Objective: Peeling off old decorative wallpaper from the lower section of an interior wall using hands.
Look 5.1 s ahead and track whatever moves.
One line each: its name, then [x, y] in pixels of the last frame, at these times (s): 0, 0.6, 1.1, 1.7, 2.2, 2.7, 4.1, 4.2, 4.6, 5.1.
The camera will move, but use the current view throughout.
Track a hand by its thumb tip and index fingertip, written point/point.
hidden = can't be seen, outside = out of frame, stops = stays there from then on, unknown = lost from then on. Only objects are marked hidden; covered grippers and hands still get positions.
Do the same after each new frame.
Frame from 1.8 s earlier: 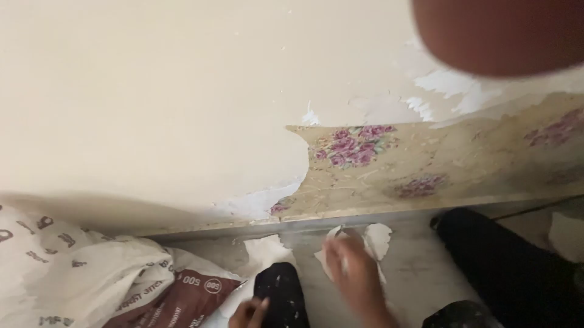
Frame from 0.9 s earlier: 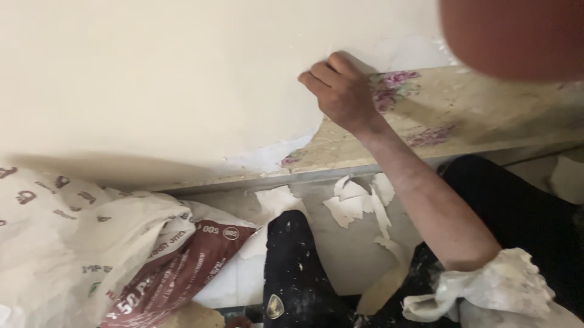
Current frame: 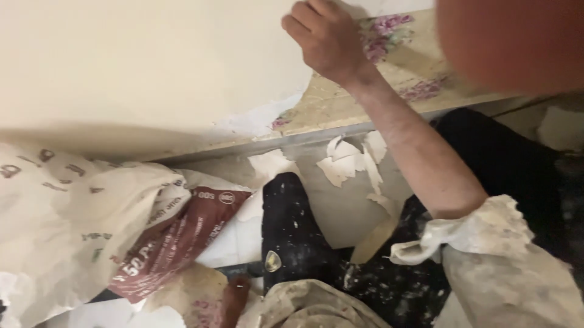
large floral wallpaper piece: [385, 44] [385, 44] [385, 44] [385, 44] [409, 35] [385, 25] [400, 95] [399, 97] [398, 118] [325, 212]
left hand: [250, 279]/[249, 276] [258, 284]/[255, 282] [247, 271]/[245, 269] [257, 278]/[255, 275] [260, 277]/[256, 271] [265, 270]/[262, 266] [385, 103]/[393, 106] [381, 111]/[387, 114] [378, 137]/[380, 137] [318, 200]/[324, 198]
right hand: [300, 30]/[297, 30] [303, 35]/[301, 35] [299, 34]/[295, 21] [304, 20]/[310, 19] [326, 44]/[331, 42] [347, 31]/[348, 54] [384, 140]/[371, 151] [382, 147]/[370, 158] [373, 169]/[364, 179] [328, 216]/[339, 227]

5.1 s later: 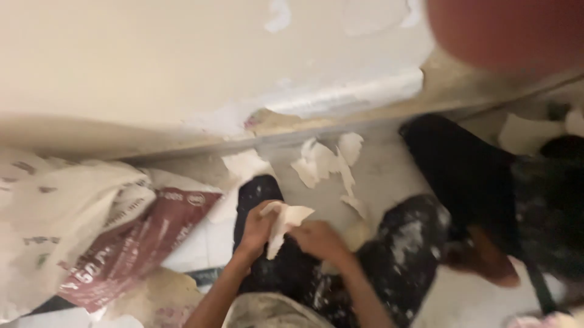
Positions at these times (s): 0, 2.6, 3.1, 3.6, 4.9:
large floral wallpaper piece: [285, 223] [328, 229] stops
short beige wallpaper strip: [266, 121] [258, 90] [267, 96] [303, 125] [206, 211]
right hand: [288, 228]/[299, 238] [243, 99]/[247, 103] [276, 114]/[284, 118] [312, 154]/[317, 159] [334, 235]/[336, 235]

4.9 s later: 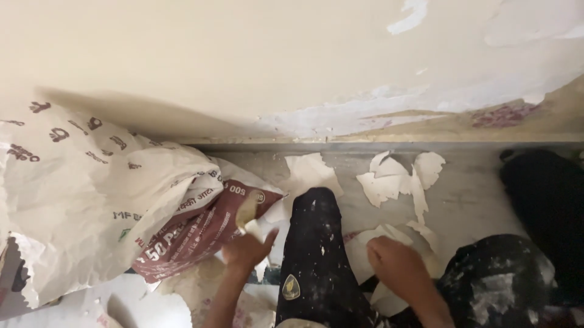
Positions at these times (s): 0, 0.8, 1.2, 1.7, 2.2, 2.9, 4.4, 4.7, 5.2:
long floral wallpaper strip: [497, 123] [497, 123] [453, 115] [454, 111] [444, 120] [434, 131] [450, 159] [480, 172] [487, 217]
left hand: [274, 227]/[253, 246] [334, 146]/[335, 132] [337, 137]/[335, 139] [345, 146]/[342, 146] [388, 190]/[381, 191] [380, 159]/[359, 161] [292, 97]/[284, 32] [236, 64]/outside [234, 65]/outside
right hand: [370, 252]/[373, 252] [405, 266]/[403, 256] [393, 256]/[393, 250] [396, 253]/[396, 247] [398, 256]/[398, 251] [405, 255]/[405, 252] [453, 187]/[456, 189] [475, 218]/[480, 228] unknown

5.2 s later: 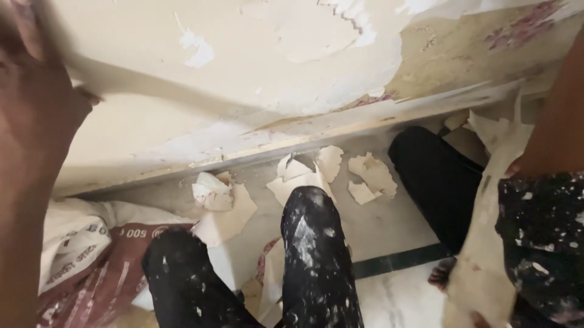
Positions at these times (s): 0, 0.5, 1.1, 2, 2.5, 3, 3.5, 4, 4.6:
long floral wallpaper strip: [418, 200] [428, 240] [402, 237] [325, 228] stops
left hand: [108, 93]/[45, 14] [74, 54]/outside [79, 73]/outside [177, 244]/[160, 224] [173, 250]/[161, 232] [174, 251]/[163, 233] stops

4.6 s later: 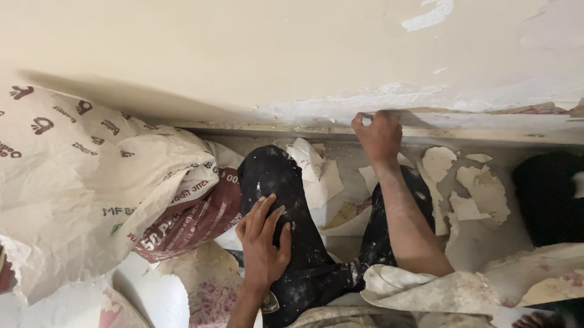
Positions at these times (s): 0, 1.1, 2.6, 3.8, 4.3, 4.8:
right hand: [360, 115]/[371, 119] [365, 113]/[371, 119] [353, 109]/[355, 120] [443, 98]/[439, 105] [440, 100]/[433, 105] [439, 100]/[438, 103]

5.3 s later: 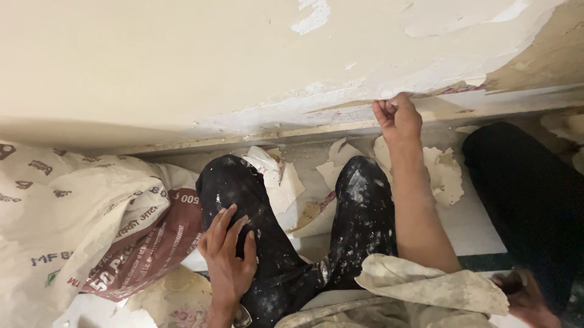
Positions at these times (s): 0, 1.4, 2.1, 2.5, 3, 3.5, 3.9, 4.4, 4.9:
thin wallpaper sliver: [351, 104] [356, 108] [334, 147] [309, 209] hidden hidden hidden hidden hidden
ragged off-white paper patch: [449, 18] [449, 18] [449, 18] [449, 18] [449, 18] [449, 18] [470, 16] [314, 196] [328, 202]
left hand: [250, 234]/[245, 218] [248, 233]/[243, 216] [251, 233]/[246, 217] [250, 231]/[245, 216] [250, 231]/[244, 217] [256, 232]/[251, 221] [261, 233]/[257, 220] [263, 228]/[260, 219] [264, 227]/[261, 216]
right hand: [394, 96]/[394, 100] [398, 108]/[395, 111] [336, 163]/[333, 171] [309, 193]/[320, 200] [328, 176]/[325, 181] [426, 118]/[434, 112] [477, 35]/[507, 19] [345, 189]/[346, 184] [430, 116]/[437, 117]

